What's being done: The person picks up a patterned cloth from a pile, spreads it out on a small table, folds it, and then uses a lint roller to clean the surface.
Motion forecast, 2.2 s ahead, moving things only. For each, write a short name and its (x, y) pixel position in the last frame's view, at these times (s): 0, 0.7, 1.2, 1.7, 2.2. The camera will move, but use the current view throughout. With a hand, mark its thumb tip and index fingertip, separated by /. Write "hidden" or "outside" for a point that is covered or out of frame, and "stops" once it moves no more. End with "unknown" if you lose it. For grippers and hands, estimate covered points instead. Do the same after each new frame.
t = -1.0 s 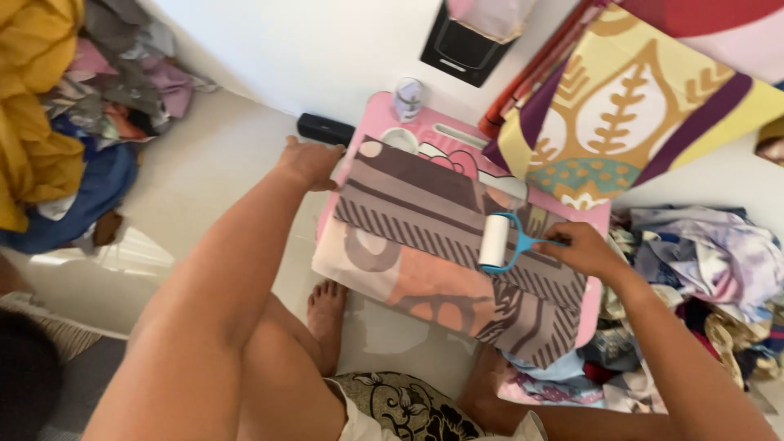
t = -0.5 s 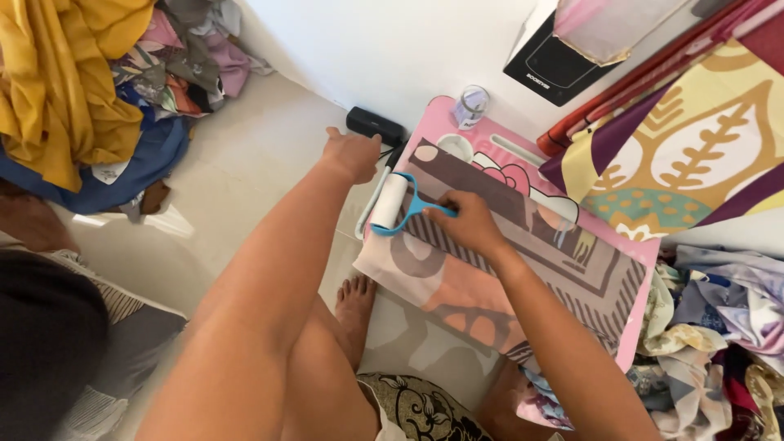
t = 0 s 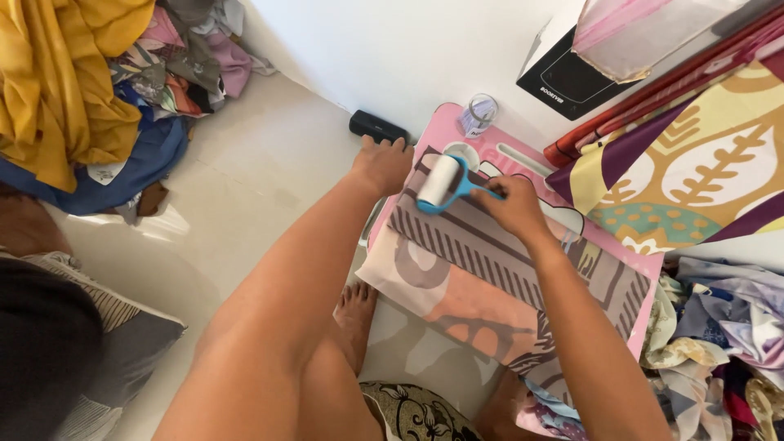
blue lint roller: (448, 184) (600, 265) (589, 254) (629, 294) (648, 333)
left hand: (394, 172)/(406, 152) (397, 183)/(409, 176) (400, 192)/(417, 171) (401, 190)/(420, 166) (397, 193)/(413, 169)
right hand: (473, 197)/(482, 194) (636, 277)/(644, 280) (626, 273)/(633, 273) (665, 315)/(669, 310) (688, 350)/(689, 352)

